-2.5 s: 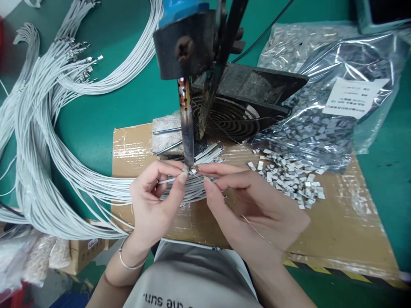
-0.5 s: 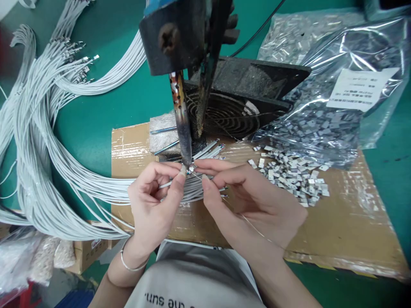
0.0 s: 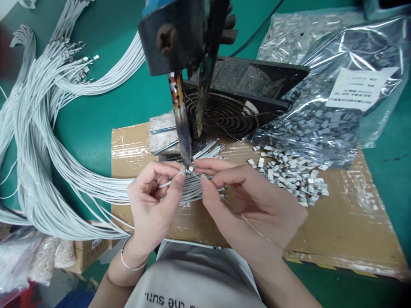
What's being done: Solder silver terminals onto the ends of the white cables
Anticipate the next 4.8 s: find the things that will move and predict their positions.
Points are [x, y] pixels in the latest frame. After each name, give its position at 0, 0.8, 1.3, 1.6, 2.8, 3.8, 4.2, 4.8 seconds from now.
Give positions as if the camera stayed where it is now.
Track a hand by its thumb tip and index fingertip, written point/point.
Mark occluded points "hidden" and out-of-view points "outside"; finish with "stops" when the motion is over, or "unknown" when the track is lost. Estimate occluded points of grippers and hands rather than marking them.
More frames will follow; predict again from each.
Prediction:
white cable: [165, 184] [167, 188] [181, 221] [181, 241] [177, 259] [195, 240] [188, 231] [182, 225]
thin solder wire: [245, 218] [250, 223] [267, 243] [264, 264] [268, 296] [331, 293] [351, 292] [278, 269]
small silver terminal: [190, 169] [192, 174] [207, 208] [210, 223] [207, 248] hidden hidden hidden
left hand: [183, 171]/[181, 177] [186, 177]/[185, 184] [193, 214]/[196, 221] [193, 229]/[198, 238] [193, 247]/[194, 256] [197, 239]/[200, 246] [207, 229]/[206, 233] [203, 223]/[201, 231]
right hand: [202, 182]/[205, 191] [205, 183]/[208, 195] [223, 200]/[220, 214] [220, 214]/[223, 241] [230, 245]/[217, 256] [290, 211]/[292, 217] [266, 213]/[265, 214] [211, 226]/[210, 230]

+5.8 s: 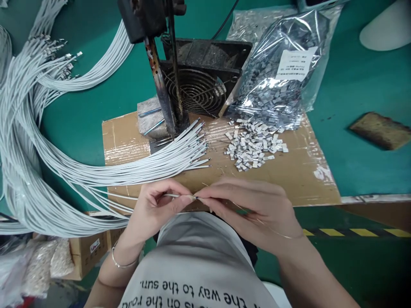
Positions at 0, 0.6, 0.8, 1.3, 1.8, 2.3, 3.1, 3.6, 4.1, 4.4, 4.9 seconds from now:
white cable: [173, 195] [175, 212] [171, 190] [173, 192] [170, 193] [170, 186] stops
thin solder wire: [252, 217] [258, 205] [245, 192] [246, 204] [230, 210] [242, 204] [239, 200] [237, 201] [239, 199] [236, 200] [239, 199]
left hand: [194, 197]/[191, 202] [200, 217]/[198, 226] [190, 189]/[185, 197] [190, 188]/[187, 196] [187, 183]/[184, 198] [186, 178]/[185, 183] stops
right hand: [204, 196]/[194, 202] [202, 213]/[201, 232] [199, 186]/[196, 190] [197, 190]/[194, 197] [191, 183]/[188, 193] [203, 181]/[193, 183] [197, 184]/[192, 183] [196, 183]/[191, 183] [202, 181]/[197, 180] [196, 183]/[191, 183] [204, 180]/[196, 178]

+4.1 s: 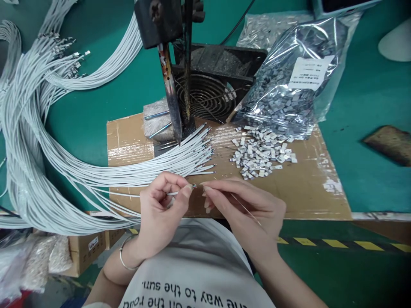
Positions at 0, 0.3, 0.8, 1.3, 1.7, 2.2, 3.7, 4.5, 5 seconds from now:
white cable: [173, 193] [173, 193] [173, 192] [174, 193] [174, 193] [171, 191] [173, 185] [165, 173] [165, 171]
thin solder wire: [247, 210] [243, 212] [246, 211] [242, 209] [242, 224] [251, 224] [248, 188] [246, 196] [232, 190]
small silver terminal: hidden hidden hidden hidden hidden hidden [195, 178] [187, 163] [186, 158]
left hand: [188, 185]/[187, 190] [189, 185]/[188, 190] [188, 183]/[188, 189] [188, 184]/[187, 190] [190, 184]/[188, 191] [184, 181]/[184, 188] [188, 182]/[189, 184] [179, 169]/[179, 171] [179, 166]/[177, 167]
right hand: [207, 188]/[203, 188] [201, 190]/[196, 191] [208, 187]/[202, 186] [199, 189]/[197, 191] [200, 192]/[196, 188] [212, 187]/[208, 184] [197, 174]/[195, 175] [213, 168]/[217, 182] [198, 167]/[202, 174]

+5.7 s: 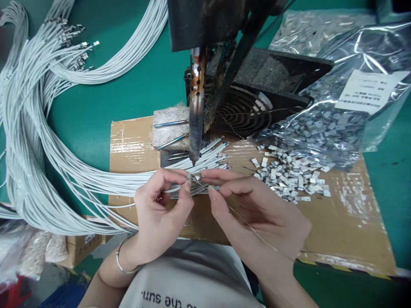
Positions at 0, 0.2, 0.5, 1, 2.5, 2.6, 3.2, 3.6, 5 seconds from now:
white cable: [172, 190] [172, 188] [172, 183] [170, 178] stops
thin solder wire: [253, 229] [253, 227] [254, 224] [253, 218] stops
small silver terminal: [197, 177] [197, 175] [197, 171] [196, 165] stops
left hand: [187, 185]/[187, 188] [187, 183]/[187, 187] [188, 178]/[187, 182] [186, 172]/[186, 176] [187, 167]/[186, 174] stops
right hand: [209, 191]/[215, 202] [210, 190]/[216, 201] [210, 184]/[216, 193] [208, 180]/[213, 188] [210, 177]/[215, 186] [208, 177]/[213, 186] stops

